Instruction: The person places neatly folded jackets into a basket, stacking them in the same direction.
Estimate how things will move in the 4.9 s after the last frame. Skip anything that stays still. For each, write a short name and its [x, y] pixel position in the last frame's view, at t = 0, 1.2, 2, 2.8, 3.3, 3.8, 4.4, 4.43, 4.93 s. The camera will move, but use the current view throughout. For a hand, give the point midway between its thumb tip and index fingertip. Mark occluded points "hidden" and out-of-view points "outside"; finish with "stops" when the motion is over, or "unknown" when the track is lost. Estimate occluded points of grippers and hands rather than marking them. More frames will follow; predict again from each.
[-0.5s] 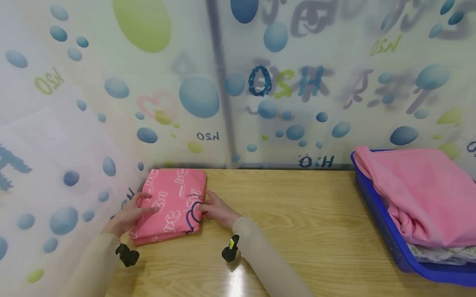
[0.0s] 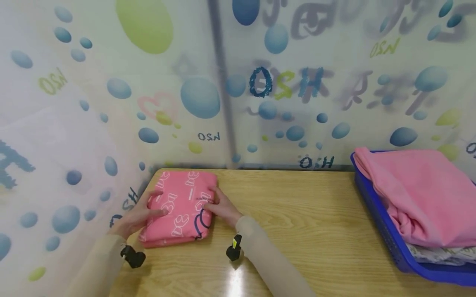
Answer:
folded pink jacket with white print: [180, 207] [220, 206] [245, 202] [266, 197] [279, 196] [294, 191] [312, 185] [314, 185] [334, 178]
left hand: [161, 200] [195, 197] [219, 193] [237, 190] [247, 189] [260, 184] [276, 178] [277, 177] [296, 171]
right hand: [201, 196] [233, 196] [258, 192] [278, 188] [291, 187] [307, 181] [329, 175] [330, 175] [356, 169]

